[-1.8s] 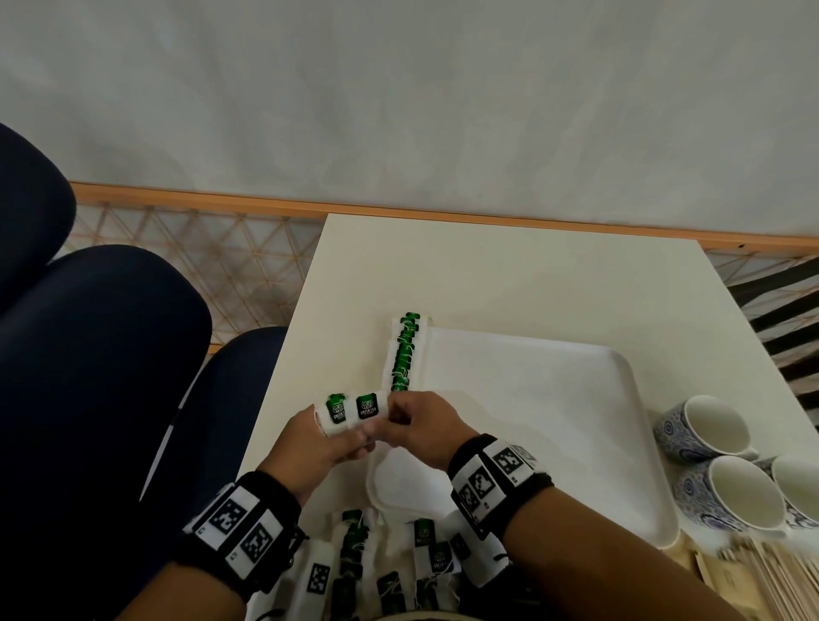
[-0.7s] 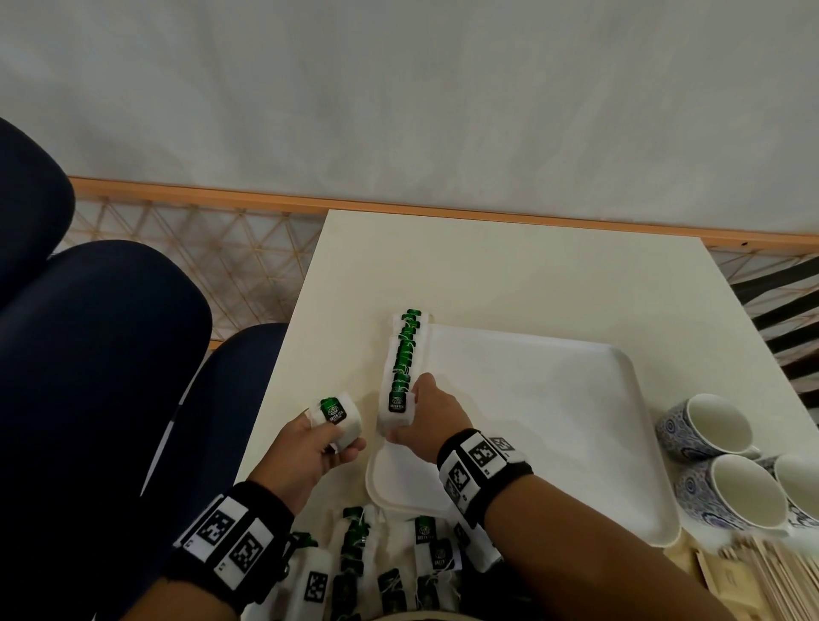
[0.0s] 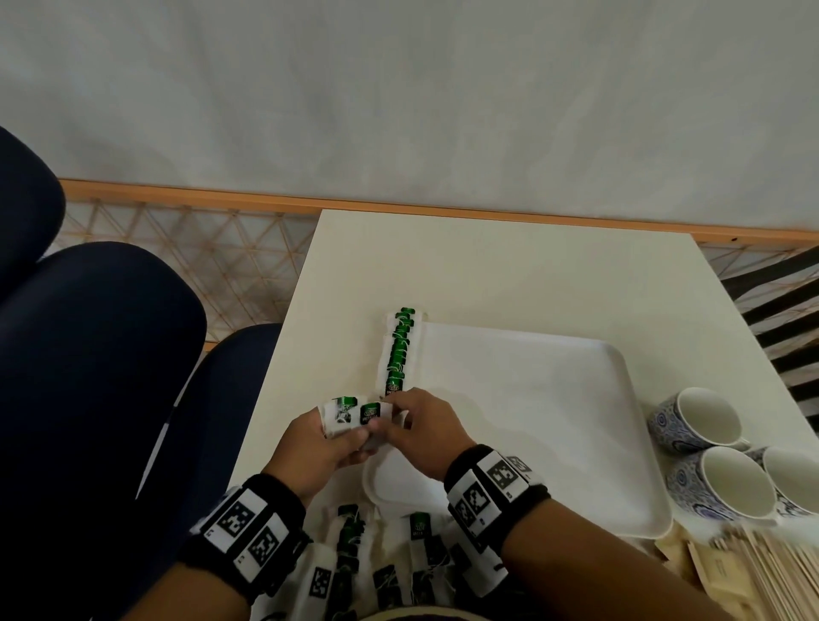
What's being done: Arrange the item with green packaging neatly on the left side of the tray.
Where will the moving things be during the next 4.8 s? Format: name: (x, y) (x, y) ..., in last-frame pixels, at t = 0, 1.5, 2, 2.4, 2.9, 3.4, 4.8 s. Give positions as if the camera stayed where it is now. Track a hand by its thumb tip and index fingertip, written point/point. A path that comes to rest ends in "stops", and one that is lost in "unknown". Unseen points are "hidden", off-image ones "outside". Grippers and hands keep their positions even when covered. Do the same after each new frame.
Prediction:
small stack of green-tagged tea bags: (342, 415) (332, 411) (338, 415) (330, 409) (324, 408) (332, 412) (389, 425)
green-tagged tea bag: (374, 415) (389, 408) hidden hidden hidden hidden hidden
green-tagged tea bag: hidden hidden (355, 411) (391, 405) (389, 418) (389, 415) hidden
left hand: (368, 431)/(373, 408) (337, 411)/(350, 410) (369, 420)/(368, 410) (329, 404)/(340, 407) (324, 404)/(334, 410) (333, 410)/(342, 415) (333, 421)/(340, 431)
right hand: (372, 417)/(376, 412) (386, 430)/(410, 404) (359, 416)/(371, 419) (397, 404)/(413, 414) (391, 420)/(414, 414) (384, 438)/(409, 414) (385, 447)/(405, 422)

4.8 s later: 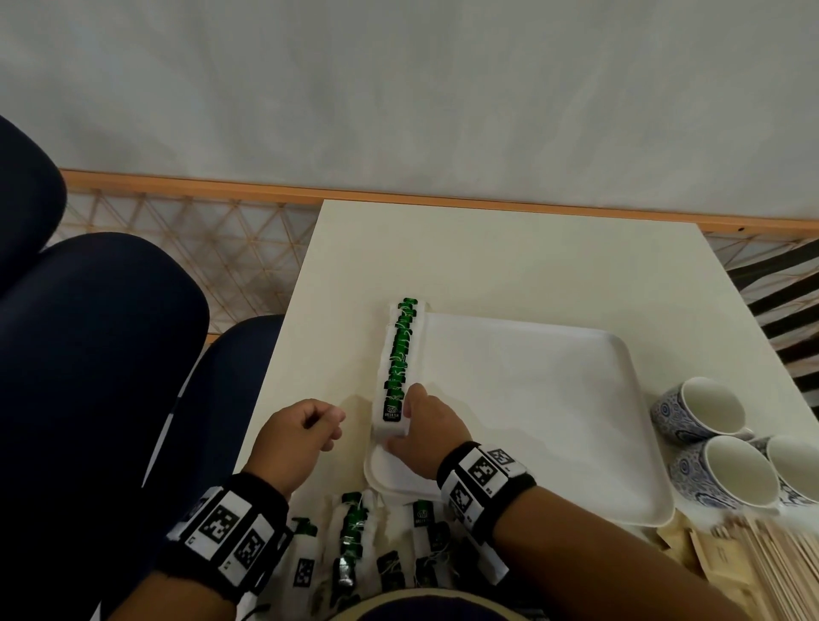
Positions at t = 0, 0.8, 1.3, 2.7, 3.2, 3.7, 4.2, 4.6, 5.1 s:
bunch of green-tagged tea bags: (352, 522) (352, 522) (355, 532) (330, 502) (337, 435) (312, 440) (307, 432) (312, 432) (317, 434)
green-tagged tea bag: hidden hidden hidden hidden hidden (355, 450) (407, 433) (393, 424) (389, 426)
left hand: (336, 410)/(343, 420) (350, 561)/(346, 518) (338, 567)/(336, 553) (339, 527)/(349, 495) (350, 468)/(355, 429) (348, 455)/(358, 429) (311, 441)/(329, 435) (315, 442)/(335, 434) (325, 452)/(341, 437)
right hand: (388, 436)/(408, 412) (369, 520)/(371, 498) (358, 560)/(354, 506) (338, 488)/(341, 496) (329, 486)/(350, 437) (352, 463)/(359, 430) (409, 438)/(422, 451) (398, 429)/(406, 427) (381, 444)/(407, 417)

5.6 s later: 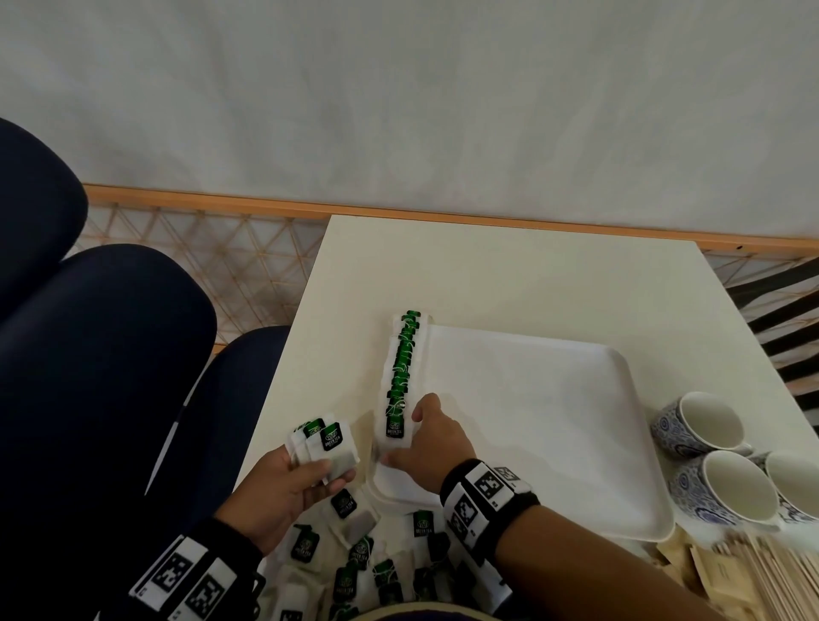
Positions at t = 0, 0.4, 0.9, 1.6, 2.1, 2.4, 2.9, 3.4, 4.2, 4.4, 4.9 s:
green-tagged tea bag: hidden hidden hidden hidden (360, 445) (395, 429) (392, 446) (390, 442) hidden hidden hidden
left hand: (331, 464)/(345, 447) (349, 456)/(350, 439) (335, 442)/(343, 444) (331, 448)/(345, 445) (359, 459)/(365, 445) (335, 449)/(341, 443) (324, 449)/(334, 447) (329, 456)/(344, 448) (326, 443)/(329, 455) (327, 446)/(331, 455) (337, 453)/(342, 461)
right hand: (380, 454)/(413, 421) (377, 425)/(409, 409) (380, 461)/(414, 471) (383, 467)/(401, 432) (361, 448)/(376, 454) (400, 426)/(413, 442) (384, 456)/(413, 438) (386, 464)/(406, 437) (386, 470)/(415, 476) (390, 465)/(408, 461) (381, 467)/(412, 438)

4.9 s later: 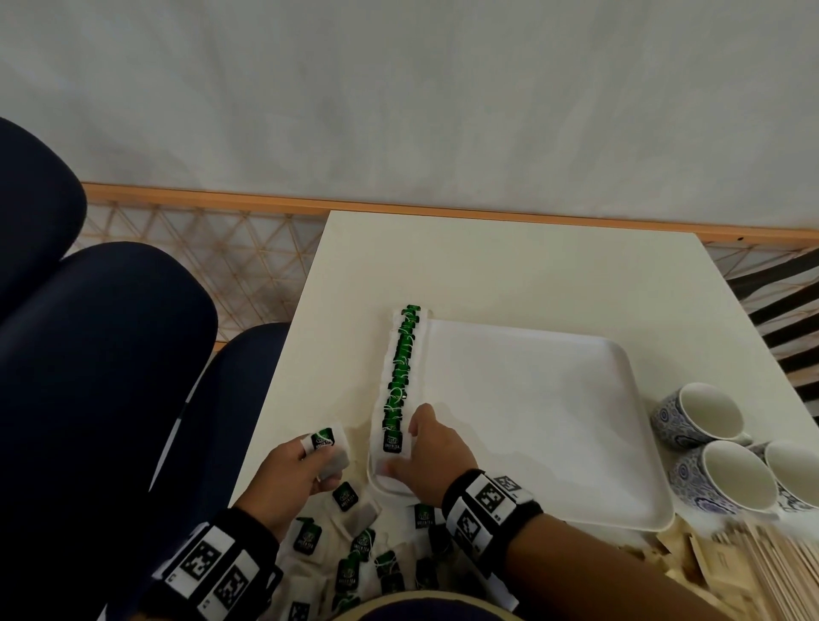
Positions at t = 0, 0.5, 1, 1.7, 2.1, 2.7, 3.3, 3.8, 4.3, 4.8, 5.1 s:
bunch of green-tagged tea bags: (325, 447) (376, 451) (391, 456) (391, 455) hidden hidden hidden hidden hidden hidden hidden
green-tagged tea bag: (349, 503) (349, 503) (349, 501) (350, 504) (361, 498) (396, 462) (397, 463) (396, 461) (395, 462) (397, 453) (397, 453)
green-tagged tea bag: (307, 538) (307, 538) hidden hidden hidden hidden hidden hidden (307, 537) (311, 496) (338, 489)
left hand: (338, 447)/(343, 454) (353, 449)/(361, 438) (360, 505)/(346, 479) (353, 505)/(348, 480) (364, 490)/(344, 497) (349, 466)/(357, 464) (357, 462)/(361, 442) (358, 467)/(365, 444) (315, 553)/(315, 511) (319, 502)/(309, 509) (342, 484)/(342, 486)
right hand: (381, 460)/(412, 432) (375, 461)/(403, 470) (392, 466)/(414, 467) (378, 466)/(409, 439) (362, 498)/(368, 471) (401, 459)/(415, 470) (386, 472)/(412, 478) (389, 472)/(406, 465) (382, 471)/(401, 439) (363, 504)/(371, 488) (352, 498)/(353, 475)

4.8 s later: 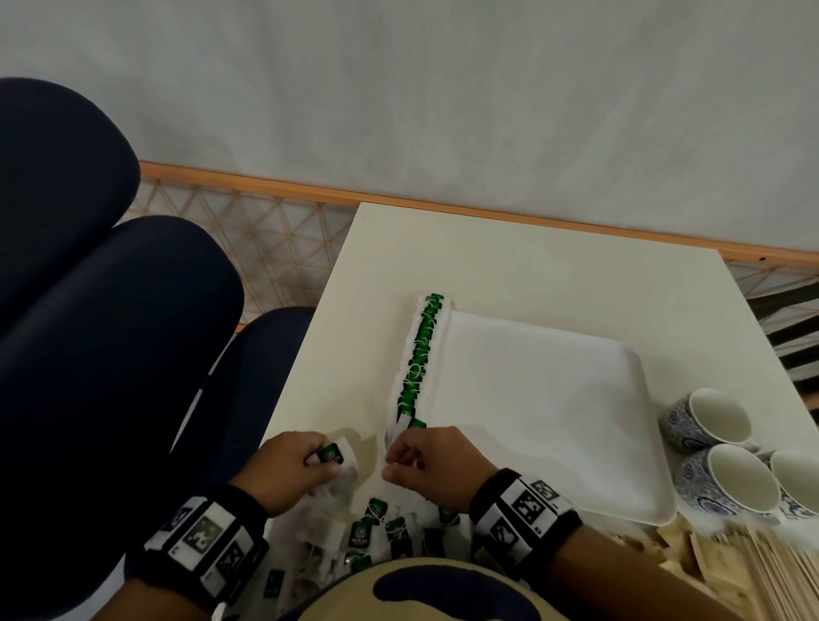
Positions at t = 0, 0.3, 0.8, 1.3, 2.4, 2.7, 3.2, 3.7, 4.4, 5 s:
green-tagged tea bag: (333, 458) (360, 451) (381, 461) (397, 458) (446, 430) (455, 434) (460, 441) (429, 433) (409, 441) (408, 434)
left hand: (338, 466)/(328, 471) (363, 449)/(362, 451) (383, 469)/(370, 463) (371, 426)/(374, 447) (407, 442)/(417, 409) (408, 445)/(412, 420) (404, 437)/(407, 422) (401, 424)/(392, 419) (383, 423)/(384, 410) (386, 418)/(387, 421)
right hand: (381, 469)/(387, 457) (371, 462)/(373, 442) (375, 477)/(392, 476) (396, 468)/(395, 468) (446, 437)/(458, 441) (457, 440)/(476, 451) (446, 453)/(477, 459) (419, 444)/(440, 454) (397, 451)/(427, 454) (405, 437)/(418, 428)

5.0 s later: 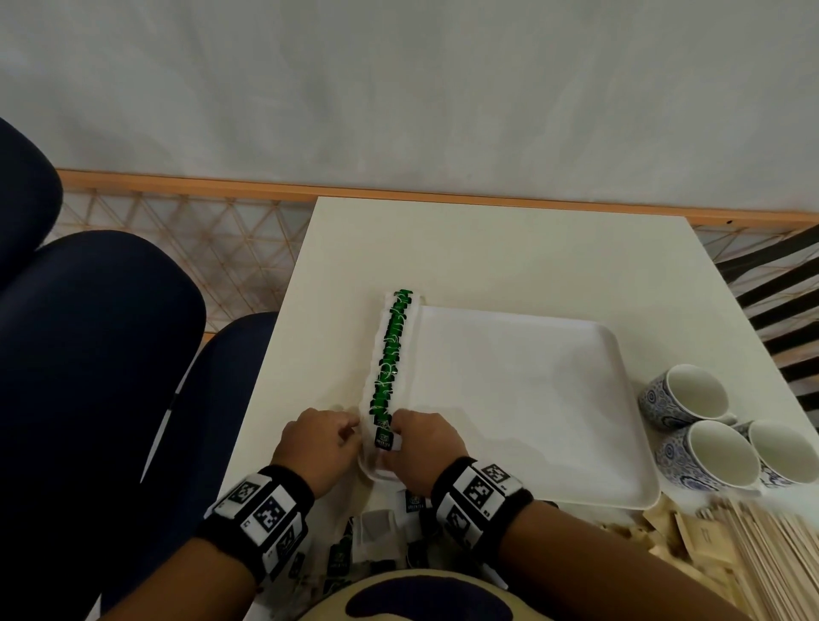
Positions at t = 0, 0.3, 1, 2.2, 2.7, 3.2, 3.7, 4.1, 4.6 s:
left hand: (359, 429)/(361, 431) (356, 434)/(355, 434) (366, 424)/(354, 378) (380, 340)/(383, 323) (389, 321)/(369, 301) (389, 312)/(370, 290) (333, 408)/(350, 393) (316, 609)/(337, 517) (313, 588)/(319, 528)
right hand: (380, 448)/(394, 436) (390, 441)/(412, 432) (401, 417)/(402, 415) (408, 334)/(420, 317) (410, 318)/(421, 302) (413, 309)/(424, 295) (419, 381)/(413, 379) (383, 591)/(371, 510) (386, 595)/(380, 563)

